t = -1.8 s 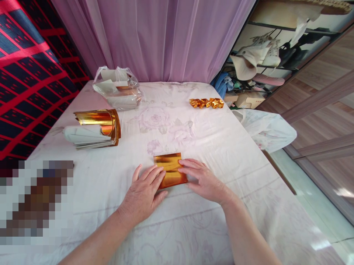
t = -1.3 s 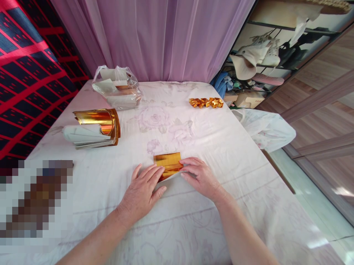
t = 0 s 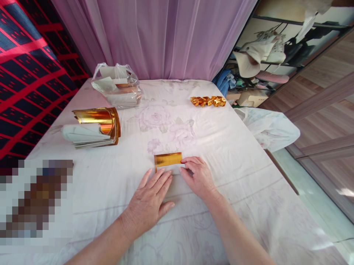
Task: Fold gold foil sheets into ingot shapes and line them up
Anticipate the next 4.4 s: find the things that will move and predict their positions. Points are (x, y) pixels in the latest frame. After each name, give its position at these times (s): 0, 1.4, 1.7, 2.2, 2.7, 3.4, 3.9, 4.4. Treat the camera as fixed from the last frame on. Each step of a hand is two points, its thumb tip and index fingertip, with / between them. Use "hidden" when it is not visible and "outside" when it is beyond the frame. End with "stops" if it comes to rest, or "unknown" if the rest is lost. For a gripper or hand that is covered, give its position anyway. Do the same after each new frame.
right hand: (182, 167)/(184, 174) (181, 167)/(184, 173) (182, 167)/(183, 172) (182, 166)/(183, 167) (182, 166)/(181, 165) (182, 167)/(180, 165) stops

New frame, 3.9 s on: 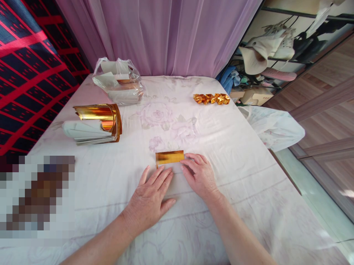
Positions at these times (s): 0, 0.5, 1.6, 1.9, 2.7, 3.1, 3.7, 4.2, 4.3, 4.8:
right hand: (183, 165)/(180, 163) (183, 165)/(179, 162) (183, 166)/(177, 164) (183, 166)/(177, 164) (183, 166)/(177, 164) (183, 166)/(177, 164) (178, 172)/(173, 168) (182, 169)/(178, 165) stops

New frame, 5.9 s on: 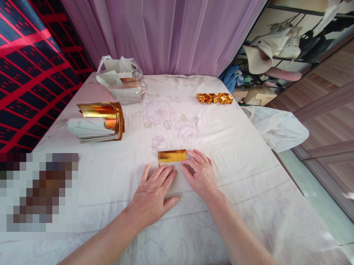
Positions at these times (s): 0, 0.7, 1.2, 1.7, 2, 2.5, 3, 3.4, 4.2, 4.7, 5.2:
left hand: (178, 196)/(176, 173) (177, 195)/(177, 172) (179, 196)/(177, 173) (178, 196)/(177, 173) (178, 196)/(177, 173) (176, 196)/(176, 173) (176, 196)/(177, 172) (175, 195)/(177, 172) (174, 195)/(171, 174) (169, 193)/(164, 176) (168, 193)/(164, 175)
right hand: (183, 165)/(181, 164) (180, 167)/(182, 162) (184, 167)/(181, 163) (189, 167)/(182, 163) (190, 166)/(182, 163) (188, 166)/(179, 163) (181, 167)/(176, 168) (179, 169)/(176, 171) stops

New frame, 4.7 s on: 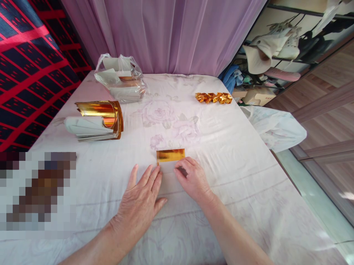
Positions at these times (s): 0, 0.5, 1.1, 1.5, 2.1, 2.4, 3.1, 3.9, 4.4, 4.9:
left hand: (167, 192)/(163, 175) (166, 192)/(162, 175) (167, 189)/(165, 174) (167, 189)/(167, 174) (170, 189)/(171, 172) (170, 188)/(168, 175) (166, 187)/(165, 176) (162, 182)/(161, 177) (161, 180)/(161, 175) (160, 178)/(164, 161)
right hand: (178, 168)/(176, 170) (177, 168)/(175, 170) (174, 169)/(174, 169) (174, 169)/(173, 170) (175, 168)/(173, 169) (179, 168)/(173, 169) (189, 171)/(176, 171) (191, 167)/(181, 168) (186, 166)/(179, 159) (185, 167)/(180, 162)

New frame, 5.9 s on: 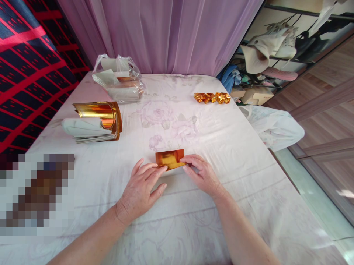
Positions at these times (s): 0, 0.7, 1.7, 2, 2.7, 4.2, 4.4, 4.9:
gold foil sheet with white back: (170, 161) (173, 169) (174, 163) (170, 163) (164, 157) (171, 164) (172, 168) (173, 169)
left hand: (163, 183)/(167, 169) (165, 186)/(167, 186) (164, 185)/(169, 181) (168, 190)/(174, 179) (167, 185)/(170, 170) (152, 175)/(153, 179) (153, 175)/(154, 179) (156, 176)/(156, 159)
right hand: (185, 166)/(180, 162) (190, 159)/(185, 154) (191, 160)/(190, 161) (187, 162)/(185, 164) (177, 171)/(169, 172) (187, 166)/(188, 148) (186, 166)/(183, 169) (185, 161)/(183, 164)

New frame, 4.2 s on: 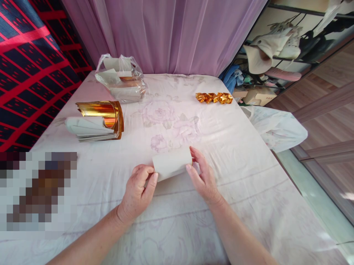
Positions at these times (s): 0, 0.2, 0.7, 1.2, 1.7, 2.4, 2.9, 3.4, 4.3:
gold foil sheet with white back: (173, 163) (174, 168) (174, 169) (175, 168) (176, 167) (174, 169) (173, 171) (174, 170) (172, 166)
left hand: (154, 174)/(155, 179) (155, 174)/(155, 178) (158, 176)/(158, 159) (173, 194)/(174, 171) (172, 192)/(173, 171) (170, 191)/(171, 172) (173, 189)/(173, 176) (168, 187)/(172, 181) (161, 177)/(169, 168)
right hand: (188, 166)/(190, 148) (187, 166)/(184, 169) (186, 161)/(185, 163) (186, 160)/(186, 161) (195, 168)/(187, 156) (195, 172)/(184, 163) (189, 180)/(179, 172) (185, 183)/(180, 175) (188, 172)/(186, 175)

